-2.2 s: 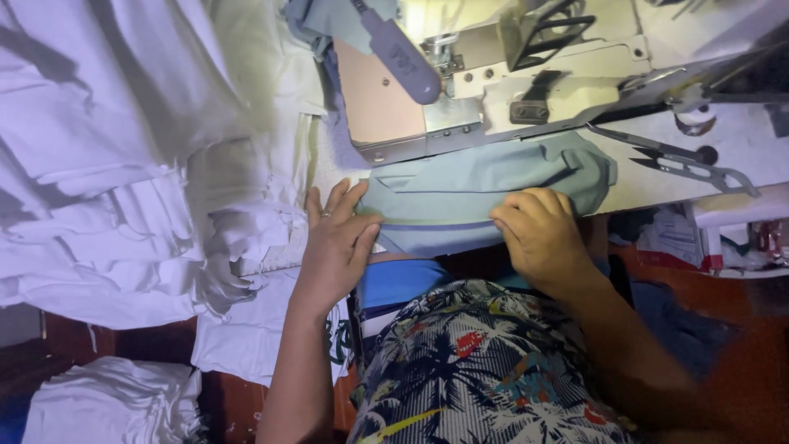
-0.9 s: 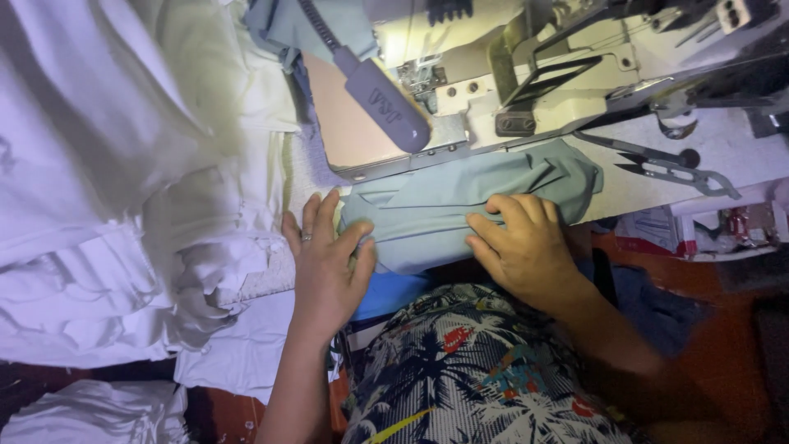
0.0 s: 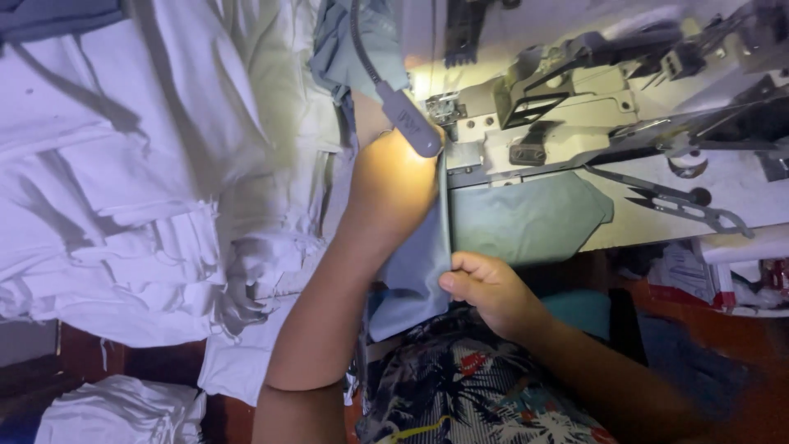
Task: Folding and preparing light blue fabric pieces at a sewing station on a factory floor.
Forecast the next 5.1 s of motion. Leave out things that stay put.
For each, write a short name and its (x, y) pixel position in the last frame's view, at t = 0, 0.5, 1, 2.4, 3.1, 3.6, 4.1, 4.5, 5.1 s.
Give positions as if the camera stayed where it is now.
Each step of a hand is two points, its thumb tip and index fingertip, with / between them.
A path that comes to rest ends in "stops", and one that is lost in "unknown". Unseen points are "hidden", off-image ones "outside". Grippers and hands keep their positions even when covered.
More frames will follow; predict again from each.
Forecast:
light blue fabric piece: (417, 257) (450, 248) (458, 228) (472, 221) (472, 225) (464, 233) (443, 223) (427, 198) (415, 185)
left hand: (429, 149)/(431, 157) (475, 183)/(446, 148) (485, 182)/(442, 133) (500, 172)/(450, 121) (496, 169)/(450, 120) (492, 175)/(444, 128) (425, 163)/(411, 146) (403, 125)/(395, 99) (434, 276)/(443, 233)
right hand: (435, 277)/(436, 289) (457, 263)/(453, 266) (470, 252)/(459, 256) (480, 242)/(468, 247) (482, 239)/(473, 241) (473, 257)/(470, 256) (475, 287)/(470, 290) (465, 248)/(458, 251) (442, 262)/(436, 257)

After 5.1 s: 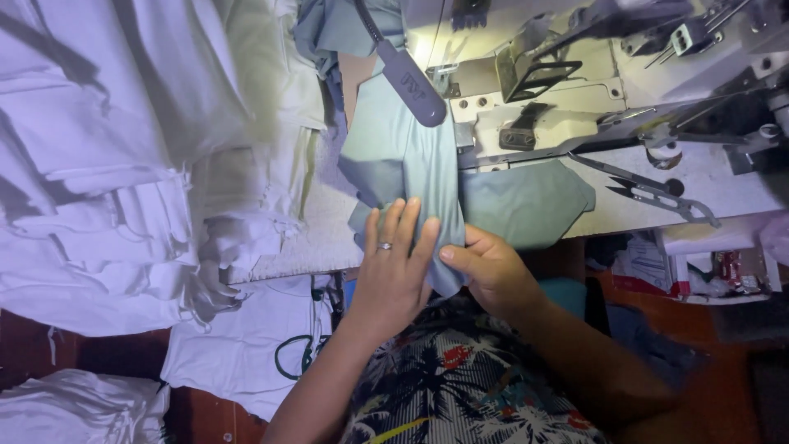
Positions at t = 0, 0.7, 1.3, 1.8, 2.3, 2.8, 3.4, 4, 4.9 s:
light blue fabric piece: (407, 166) (403, 169) (406, 173) (406, 172) (407, 176) (421, 173) (402, 139) (359, 72) (353, 24)
left hand: (423, 262)/(436, 217) (401, 266)/(419, 228) (443, 271)/(446, 251) (443, 276)/(443, 266) (445, 287)/(451, 275) (408, 178)/(399, 156) (393, 108)/(370, 76) (416, 132)/(395, 112) (390, 69)/(371, 42)
right hand: (434, 247)/(427, 242) (457, 270)/(454, 274) (452, 275)/(463, 294) (449, 274)/(459, 285) (442, 278)/(451, 281) (456, 311)/(437, 298) (444, 238)/(431, 226) (435, 169)/(434, 165) (448, 170)/(449, 142)

